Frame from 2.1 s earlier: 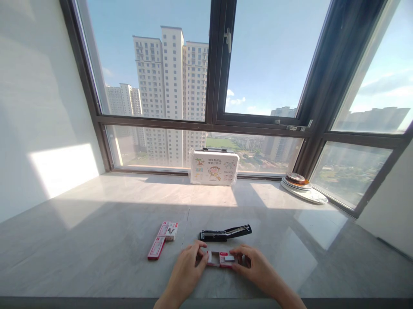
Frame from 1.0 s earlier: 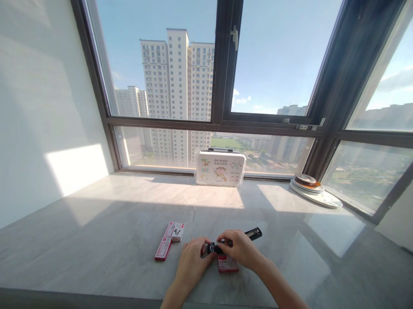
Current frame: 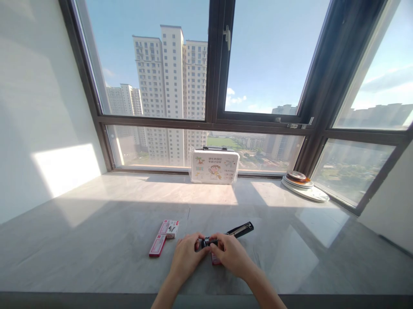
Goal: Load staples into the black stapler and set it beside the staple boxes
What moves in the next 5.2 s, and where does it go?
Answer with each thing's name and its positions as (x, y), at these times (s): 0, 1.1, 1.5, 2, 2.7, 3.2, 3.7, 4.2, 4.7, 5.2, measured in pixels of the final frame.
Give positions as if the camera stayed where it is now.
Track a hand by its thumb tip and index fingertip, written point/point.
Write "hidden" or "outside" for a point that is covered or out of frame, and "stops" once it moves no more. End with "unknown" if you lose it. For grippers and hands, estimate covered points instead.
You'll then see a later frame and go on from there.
black stapler: (226, 237) (214, 238) (234, 242) (228, 248) stops
red staple box: (157, 245) (157, 245) (157, 245) (157, 245) (165, 255) (217, 255) stops
red staple box: (164, 227) (164, 227) (164, 227) (164, 227) (164, 227) (164, 227) (165, 226) (184, 261) (218, 250) (217, 251)
small white printed box: (172, 228) (172, 228) (172, 228) (172, 228) (172, 228) (172, 228) (172, 228) (172, 228) (172, 228) (182, 230)
left hand: (209, 247)/(205, 243) (206, 249)/(204, 241) (212, 269)/(232, 256) (216, 273)/(216, 241) (164, 267)/(169, 256) (222, 271)/(220, 242) (165, 231)/(170, 218) (185, 270)/(185, 250) (225, 277)/(222, 236) (185, 225)/(177, 234)
right hand: (213, 244)/(212, 243) (215, 243)/(218, 235) (229, 237)/(235, 239) (230, 247)/(223, 244) (225, 247)/(221, 243) (225, 247)/(221, 243) (226, 246)/(225, 238) (226, 247)/(223, 240) (228, 245)/(223, 240) (222, 270)/(231, 241)

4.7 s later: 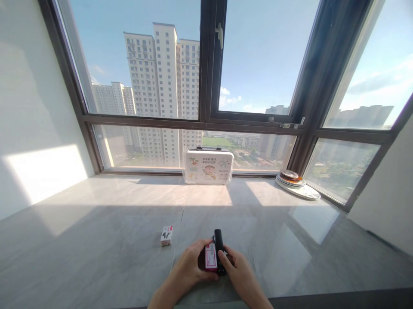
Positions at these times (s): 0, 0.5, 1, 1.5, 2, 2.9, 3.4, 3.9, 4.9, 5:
black stapler: (219, 251) (219, 252) (220, 252) (272, 243) (276, 243) (282, 243) stops
red staple box: (208, 273) (208, 273) (211, 276) (264, 256) (276, 253) stops
red staple box: (208, 265) (208, 265) (211, 272) (264, 252) (276, 250) stops
red staple box: (211, 256) (210, 257) (210, 257) (264, 247) (276, 244) stops
small white printed box: (166, 235) (173, 236) (208, 238) (255, 231) (266, 229) stops
left hand: (218, 286)/(215, 241) (176, 230)/(168, 241) (209, 235)/(204, 252) (257, 234)/(252, 247) (263, 231)/(260, 240) (206, 251)/(206, 234) (205, 250)/(205, 234) unknown
right hand: (221, 251)/(217, 245) (215, 277)/(224, 245) (216, 279)/(214, 257) (269, 265)/(264, 253) unknown

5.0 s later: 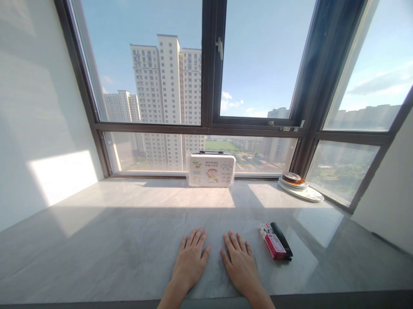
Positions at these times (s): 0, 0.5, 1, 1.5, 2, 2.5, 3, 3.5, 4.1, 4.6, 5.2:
black stapler: (281, 240) (281, 240) (281, 240) (281, 240) (281, 240) (281, 240) (281, 240) (281, 240) (218, 242) (234, 246) (234, 248)
red staple box: (274, 251) (274, 251) (274, 251) (274, 251) (274, 251) (274, 251) (274, 251) (274, 251) (209, 259) hidden hidden
red staple box: (275, 248) (275, 248) (275, 248) (275, 248) (275, 248) (275, 248) (275, 248) (275, 248) (209, 256) (200, 257) (190, 257)
red staple box: (277, 244) (277, 244) (277, 244) (277, 244) (277, 244) (277, 244) (277, 244) (277, 244) (208, 246) (199, 248) (188, 250)
small white printed box: (265, 229) (265, 229) (265, 229) (265, 229) (265, 229) (265, 229) (265, 229) (265, 229) (205, 231) (200, 231) (200, 231)

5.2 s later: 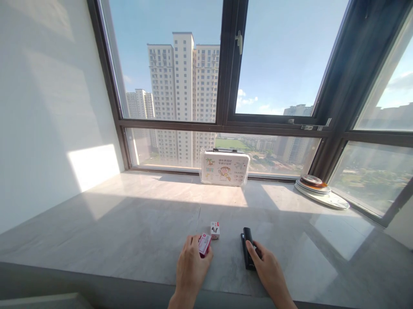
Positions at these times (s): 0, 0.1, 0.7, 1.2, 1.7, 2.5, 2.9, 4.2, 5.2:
black stapler: (248, 247) (248, 248) (249, 248) (249, 247) (243, 242) stops
red staple box: hidden hidden (206, 247) (207, 242) (224, 258) (226, 261) (223, 263) (219, 259) (232, 260)
red staple box: (205, 251) (206, 249) (195, 225) stops
red staple box: (204, 244) (205, 242) (182, 241) (183, 238) stops
left hand: (207, 247)/(204, 240) (208, 243)/(205, 238) (186, 239)/(182, 238) (210, 243)/(211, 236) (229, 264)/(226, 250) (222, 276)/(220, 258) (220, 276)/(219, 258) (220, 271)/(220, 257) (223, 256)/(224, 249)
right hand: (249, 244)/(247, 244) (249, 244)/(247, 245) (250, 244)/(247, 248) (250, 243)/(248, 247) (245, 241)/(240, 232) (256, 244)/(253, 253) (234, 255)/(237, 269) (224, 258)/(221, 260) (266, 249)/(263, 242)

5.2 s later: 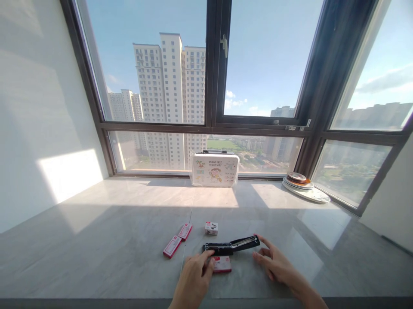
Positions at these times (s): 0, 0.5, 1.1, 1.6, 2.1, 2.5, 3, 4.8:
black stapler: (231, 246) (220, 247) (225, 250) (226, 250) (228, 253) (233, 237) (225, 242) (176, 248)
red staple box: (221, 264) (221, 264) (198, 265) (181, 248) (189, 246) (204, 251) hidden (164, 258)
red staple box: (185, 231) (185, 231) (185, 231) (185, 231) (186, 229) (197, 232) (201, 232) (161, 235)
red staple box: (172, 246) (172, 246) (172, 246) (173, 246) hidden hidden hidden (155, 254)
small white printed box: (212, 228) (212, 228) (212, 228) (212, 228) (212, 228) (212, 228) (211, 230) (170, 235)
left hand: (214, 261)/(215, 254) (214, 261)/(216, 261) (199, 269)/(198, 268) (185, 250)/(179, 249) (193, 242)/(191, 233) (207, 248)/(203, 232) (213, 245)/(210, 228) (155, 240)/(160, 237)
right hand: (255, 250)/(253, 242) (213, 246)/(217, 237) (218, 246)/(220, 242) (220, 246)/(221, 242) (225, 247)/(224, 243) (229, 228)/(230, 231) (219, 232)/(221, 231) unknown

